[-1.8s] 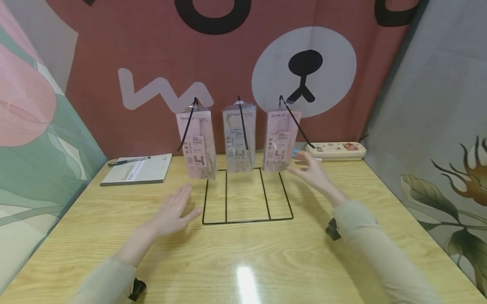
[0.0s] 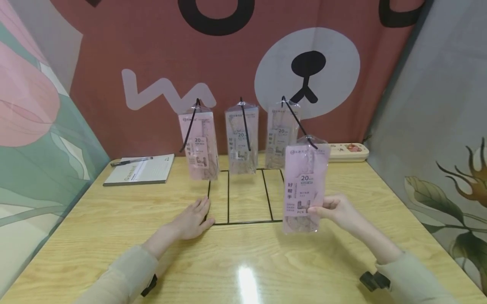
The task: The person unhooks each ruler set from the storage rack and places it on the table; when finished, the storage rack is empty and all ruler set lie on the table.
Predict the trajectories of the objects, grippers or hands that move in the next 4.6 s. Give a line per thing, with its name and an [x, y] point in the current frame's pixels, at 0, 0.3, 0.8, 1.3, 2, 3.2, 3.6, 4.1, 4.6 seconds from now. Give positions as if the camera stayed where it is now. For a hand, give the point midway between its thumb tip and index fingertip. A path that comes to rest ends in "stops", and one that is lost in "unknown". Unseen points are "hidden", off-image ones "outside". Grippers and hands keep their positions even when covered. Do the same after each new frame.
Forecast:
pink ruler set: [306, 187] [329, 201] [327, 198] [315, 198] [308, 199] stops
gray ruler set: [282, 135] [282, 135] [282, 135] [282, 135] [282, 135] [289, 156] [305, 183] [340, 200] [357, 191]
right hand: [310, 209] [335, 223] [334, 208] [323, 208] [308, 169] [291, 177] [307, 208] [345, 230] [365, 202]

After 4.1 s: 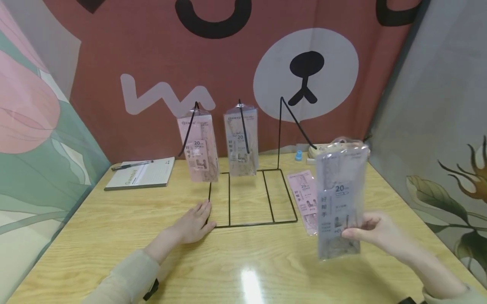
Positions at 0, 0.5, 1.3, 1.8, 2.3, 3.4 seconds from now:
gray ruler set: [340, 201] [357, 192] [342, 201] [340, 205] stops
gray ruler set: [241, 142] [241, 142] [241, 142] [241, 142] [241, 142] [242, 165]
right hand: [347, 232] [367, 202] [355, 193] [303, 174] [264, 163] [248, 186]

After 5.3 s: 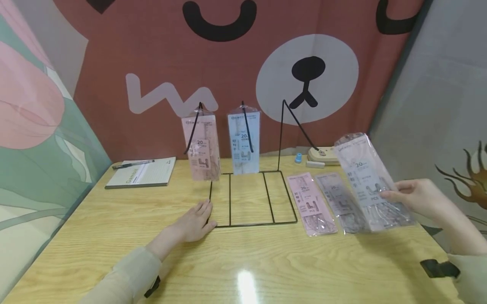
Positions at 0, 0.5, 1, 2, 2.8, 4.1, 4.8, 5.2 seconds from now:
pink ruler set: [202, 148] [202, 148] [202, 148] [202, 148] [202, 148] [202, 148] [202, 151] [198, 172]

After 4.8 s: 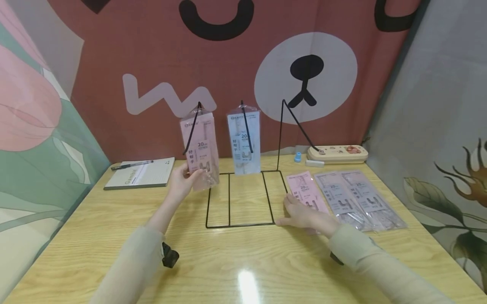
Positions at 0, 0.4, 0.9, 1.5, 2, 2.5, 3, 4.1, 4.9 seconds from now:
pink ruler set: [201, 151] [197, 173] [148, 183] [176, 212] [184, 215] stops
white cat-print ruler set: hidden [205, 143] [205, 143] [205, 143] [205, 143] [205, 143] [204, 147] [196, 172] [133, 178]
left hand: [202, 168] [198, 190] [161, 206] [176, 220] [173, 210] [180, 171] [199, 158] [195, 191] [136, 204]

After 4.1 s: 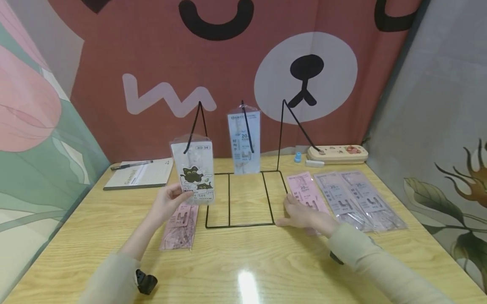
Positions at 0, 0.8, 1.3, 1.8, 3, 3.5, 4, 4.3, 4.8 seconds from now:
white cat-print ruler set: [195, 171] [135, 180] [149, 213] [157, 215] stops
blue ruler set: [244, 142] [244, 142] [244, 142] [244, 142] [244, 142] [245, 142] [245, 152] [246, 167] [248, 191]
left hand: [195, 191] [135, 204] [140, 224] [137, 208] [231, 160] [240, 155] [245, 170] [244, 184] [245, 207]

